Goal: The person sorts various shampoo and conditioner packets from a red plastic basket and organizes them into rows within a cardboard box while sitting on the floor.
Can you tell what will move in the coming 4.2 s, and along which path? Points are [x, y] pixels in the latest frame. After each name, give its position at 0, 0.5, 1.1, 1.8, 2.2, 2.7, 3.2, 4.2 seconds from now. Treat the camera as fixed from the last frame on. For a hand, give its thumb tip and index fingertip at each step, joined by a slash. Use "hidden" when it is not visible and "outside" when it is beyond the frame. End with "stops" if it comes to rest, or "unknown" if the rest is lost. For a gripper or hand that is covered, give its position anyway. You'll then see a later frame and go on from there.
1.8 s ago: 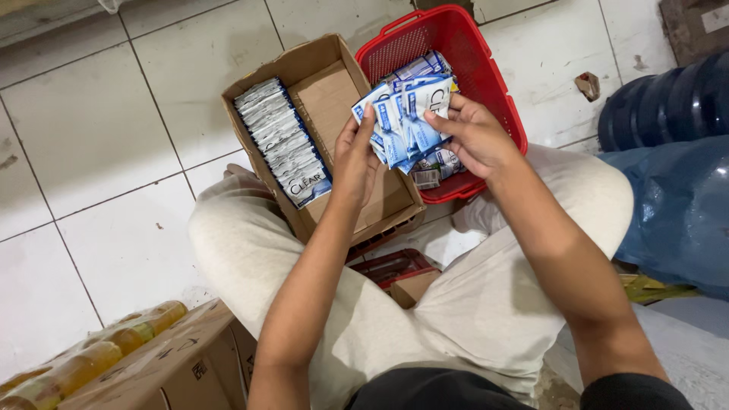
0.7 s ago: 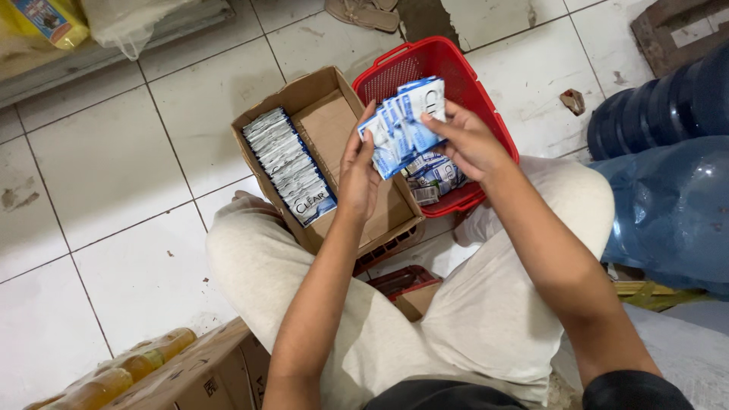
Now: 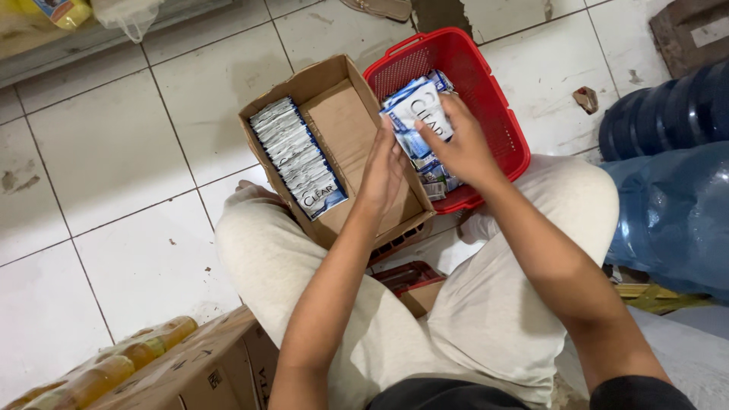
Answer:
bunch of blue and white Clear sachets: [417, 118] [391, 156] [396, 160] [391, 158] [411, 155] [415, 150] [340, 189] [337, 184]
open cardboard box: [336, 154] [336, 154] [336, 154] [336, 154] [340, 163] [346, 146] [351, 142] [351, 142]
left hand: [382, 125]/[401, 112] [396, 134]/[413, 127] [399, 137]/[413, 139] [376, 151]/[365, 155] [298, 186]/[263, 170] [300, 172]/[278, 150] [303, 180]/[285, 145] [326, 193]/[311, 156]
right hand: [418, 126]/[422, 104] [391, 218]/[404, 104] [392, 209]/[411, 96] [399, 173]/[403, 151] [406, 163]/[420, 143] [410, 155]/[422, 136] [353, 207]/[345, 191] [341, 194]/[340, 138]

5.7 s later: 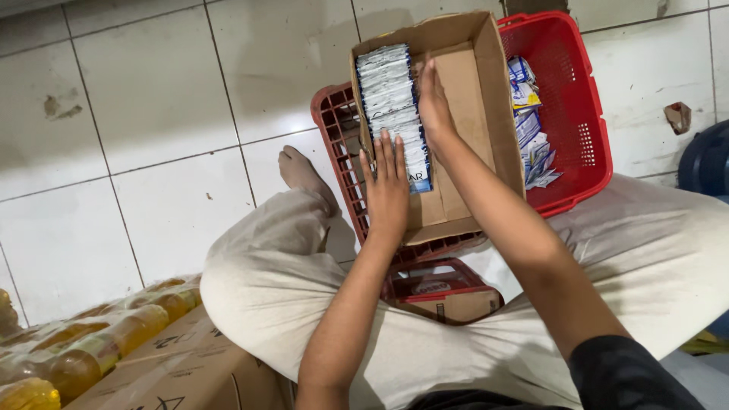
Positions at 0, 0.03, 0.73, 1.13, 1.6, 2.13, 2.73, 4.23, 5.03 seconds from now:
bunch of blue and white Clear sachets: [410, 174] [410, 174] [410, 174] [410, 174] [403, 181] [403, 190] [391, 204] stops
open cardboard box: [436, 128] [436, 128] [436, 128] [436, 128] [417, 134] [420, 134] [414, 139] stops
left hand: [398, 176]/[396, 137] [397, 176]/[396, 137] [405, 178]/[399, 140] [407, 186]/[396, 143] [387, 180]/[388, 141] [395, 179]/[407, 136] [524, 163]/[546, 136] [508, 123]/[514, 104] [516, 114]/[516, 99]
right hand: [428, 64]/[422, 54] [428, 63]/[424, 52] [419, 190]/[435, 134] [503, 168]/[537, 126] [493, 175]/[495, 145] [521, 154]/[520, 133] [517, 173]/[513, 152] [506, 159]/[512, 155] [541, 128]/[545, 114]

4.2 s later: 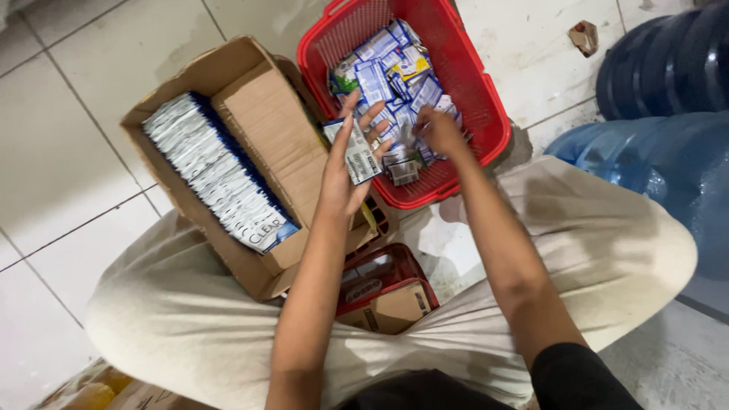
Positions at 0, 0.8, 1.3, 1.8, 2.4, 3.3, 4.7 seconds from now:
stack of silver-backed Clear sachets: [353, 150] [343, 142] [344, 129] [344, 133] [344, 134] [350, 133] [361, 146]
left hand: [346, 119]/[356, 92] [340, 111]/[344, 93] [335, 100]/[347, 78] [337, 105]/[344, 80] [345, 106]/[339, 84] [348, 103]/[346, 81] [357, 120]/[356, 98]
right hand: [416, 130]/[419, 125] [417, 98]/[418, 81] [382, 127]/[372, 90] [429, 111]/[420, 102] [406, 95]/[408, 67] [400, 125]/[404, 111] [449, 92]/[445, 74]

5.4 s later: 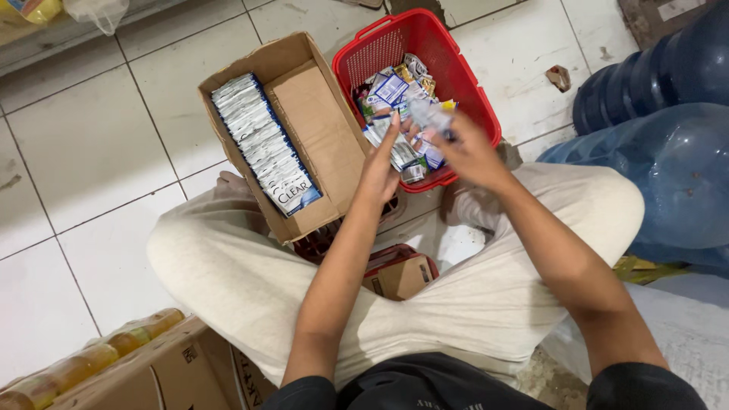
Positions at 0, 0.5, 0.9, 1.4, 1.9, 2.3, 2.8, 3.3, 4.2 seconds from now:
stack of silver-backed Clear sachets: [390, 141] [406, 153] [370, 120] [376, 122] [376, 116] [374, 126] [408, 147] [394, 149] [367, 115]
left hand: [394, 119]/[397, 109] [418, 147]/[427, 142] [376, 101]/[381, 102] [384, 102]/[390, 99] [385, 97]/[392, 91] [381, 105]/[389, 98] [417, 131]/[426, 130] [409, 137]/[413, 130] [377, 98]/[382, 96]
right hand: [427, 134]/[423, 113] [407, 192]/[415, 99] [436, 137]/[461, 89] [389, 92]/[393, 77] [381, 90]/[389, 81] [435, 86]/[432, 86] [414, 193]/[436, 113] [423, 186]/[445, 85] [403, 133]/[395, 112]

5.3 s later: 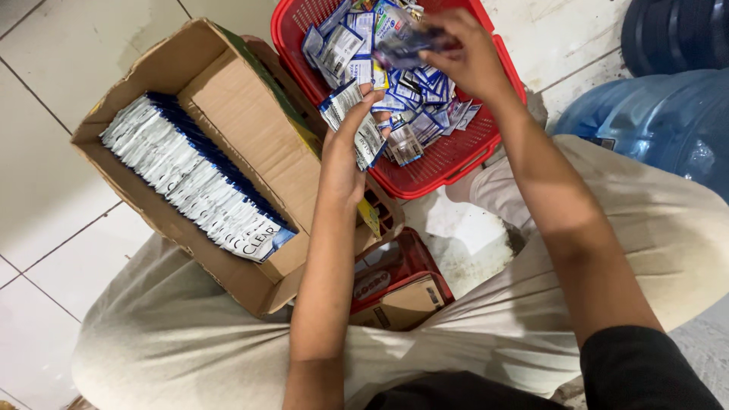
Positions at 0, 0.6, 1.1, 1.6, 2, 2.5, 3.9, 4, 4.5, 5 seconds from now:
stack of silver-backed Clear sachets: [353, 124] [359, 135] [340, 174] [400, 174] [398, 178] [397, 201] [340, 157] [335, 159] [335, 159] [329, 162]
blue and white Clear sachet: hidden hidden hidden [462, 135] [478, 140] [407, 191] hidden hidden hidden hidden
left hand: [364, 101]/[369, 86] [368, 114]/[374, 95] [347, 151]/[354, 130] [415, 151]/[424, 145] [385, 140]/[424, 143] [357, 158]/[425, 163] [356, 142]/[359, 117] [350, 144]/[358, 125] [348, 135]/[364, 127] [339, 138]/[358, 130]
right hand: [428, 62]/[427, 34] [461, 125]/[458, 121] [473, 102]/[468, 102] [466, 146]/[467, 128] [496, 133]/[489, 123] [414, 190]/[400, 158] [446, 98]/[448, 68] [428, 97]/[430, 57] [430, 83]/[419, 56] [392, 104]/[386, 57]

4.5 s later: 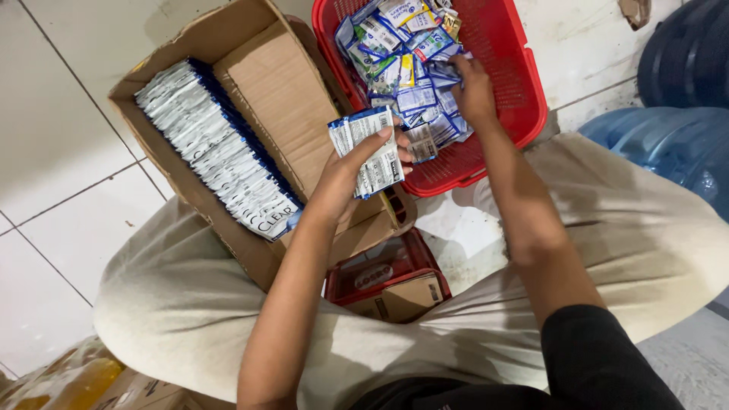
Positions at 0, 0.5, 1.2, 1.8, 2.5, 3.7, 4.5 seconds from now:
stack of silver-backed Clear sachets: [367, 151] [361, 154] [367, 156] [327, 181] [381, 182] [351, 178] [370, 182]
small bunch of light blue Clear sachets: hidden hidden hidden [491, 92] [461, 148] [437, 143] [447, 134]
left hand: [384, 129]/[399, 123] [375, 131]/[392, 126] [381, 133]/[397, 127] [326, 157]/[346, 147] [409, 177]/[409, 145] [375, 166]/[375, 131] [372, 156]/[390, 136]
right hand: [458, 88]/[452, 60] [419, 104]/[420, 57] [447, 86]/[457, 54] [499, 92]/[494, 78] [470, 152]/[464, 124] [494, 134]/[487, 88] [453, 133]/[448, 110]

